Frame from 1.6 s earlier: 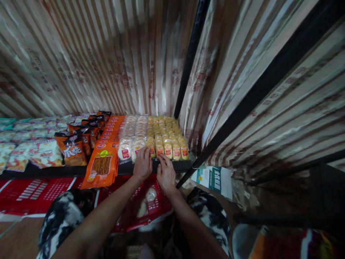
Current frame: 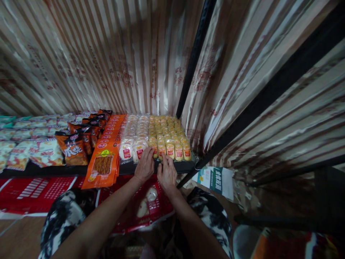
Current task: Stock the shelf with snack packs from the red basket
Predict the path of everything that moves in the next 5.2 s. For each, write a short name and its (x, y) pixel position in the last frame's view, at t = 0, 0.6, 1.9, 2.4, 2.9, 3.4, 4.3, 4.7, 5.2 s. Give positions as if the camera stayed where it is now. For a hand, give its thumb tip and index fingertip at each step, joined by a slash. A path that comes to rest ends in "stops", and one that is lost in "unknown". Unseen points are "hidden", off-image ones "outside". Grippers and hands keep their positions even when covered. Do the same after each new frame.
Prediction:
left hand: (151, 160)/(155, 150) (154, 154)/(153, 143) (156, 151)/(153, 139) (155, 151)/(152, 141) (153, 152)/(154, 146) (158, 158)/(163, 152) (159, 161)/(167, 154) stops
right hand: (161, 165)/(162, 153) (161, 164)/(162, 152) (163, 165)/(163, 153) (163, 164)/(163, 153) (163, 163)/(163, 153) (164, 164)/(162, 153) (174, 162)/(173, 151) (175, 163)/(174, 151) (177, 162)/(181, 150)

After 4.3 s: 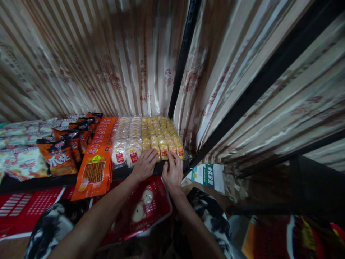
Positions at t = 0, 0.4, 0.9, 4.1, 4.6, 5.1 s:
white round snack pack with red label: hidden hidden hidden (130, 208) (127, 204) (121, 206)
left hand: (154, 163)/(160, 156) (154, 164)/(161, 156) (155, 165)/(160, 156) (122, 209)/(127, 200) (121, 204)/(123, 196) (120, 198)/(123, 194)
right hand: (168, 163)/(167, 152) (169, 163)/(167, 152) (171, 162)/(174, 150) (133, 205)/(133, 201) (130, 197)/(132, 190) (121, 206)/(131, 179)

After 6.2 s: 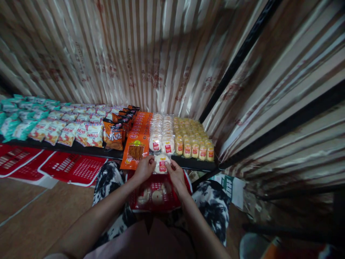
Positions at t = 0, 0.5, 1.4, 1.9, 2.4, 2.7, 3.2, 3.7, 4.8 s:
white round snack pack with red label: (162, 164) (159, 158) (157, 149) stops
left hand: (155, 162)/(157, 161) (152, 156)/(153, 155) (157, 157)/(158, 148) (157, 157)/(158, 150) (159, 155)/(158, 150) stops
right hand: (166, 162)/(165, 159) (166, 161)/(168, 154) (164, 155)/(164, 148) (169, 151)/(166, 141) (168, 151)/(166, 140) (167, 151)/(167, 140) (168, 151)/(169, 142) (168, 156)/(167, 146) (168, 156)/(167, 146)

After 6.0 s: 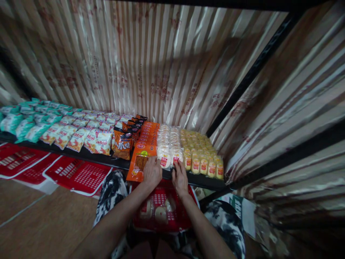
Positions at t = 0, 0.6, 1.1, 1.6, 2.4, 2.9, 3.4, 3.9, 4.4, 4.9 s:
left hand: (160, 166)/(160, 161) (154, 168)/(152, 157) (153, 169)/(151, 158) (153, 169)/(151, 159) (154, 166)/(152, 158) (154, 165)/(152, 156) (151, 158)/(151, 153) (147, 150)/(150, 145) (149, 149)/(150, 144) (149, 147)/(150, 144)
right hand: (175, 170)/(174, 161) (166, 177)/(164, 169) (157, 177)/(156, 173) (154, 178)/(153, 174) (156, 174)/(155, 171) (155, 174)/(155, 170) (159, 177)/(160, 172) (163, 167)/(159, 163) (159, 148)/(155, 148) (148, 163)/(144, 157)

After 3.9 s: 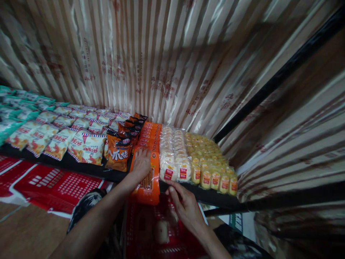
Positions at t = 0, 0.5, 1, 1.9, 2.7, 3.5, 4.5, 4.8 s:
left hand: (148, 159)/(151, 152) (150, 157)/(151, 151) (150, 155)/(151, 151) (146, 148)/(148, 144) (147, 146)/(149, 146) (153, 158)/(155, 155) (152, 161)/(154, 154) (151, 162)/(155, 154)
right hand: (171, 188)/(164, 181) (164, 159)/(158, 158) (150, 180)/(144, 172) (150, 191)/(146, 181) (150, 187)/(146, 180) (161, 167)/(153, 158) (155, 145)/(155, 147) (155, 147)/(155, 147)

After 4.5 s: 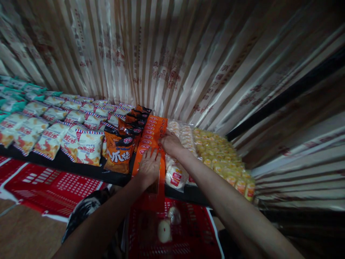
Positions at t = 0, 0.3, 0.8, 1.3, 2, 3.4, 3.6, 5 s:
left hand: (158, 162)/(160, 154) (156, 163)/(160, 154) (157, 155)/(161, 149) (158, 156)/(161, 153) (154, 162)/(161, 158) (158, 159)/(160, 151) (158, 159)/(160, 150) (157, 161)/(160, 157)
right hand: (161, 144)/(160, 145) (160, 146)/(160, 145) (160, 143)/(159, 143) (159, 144)/(158, 143) (161, 138)/(158, 140) (154, 144)/(156, 146) (154, 144)/(157, 146) (216, 222)/(195, 204)

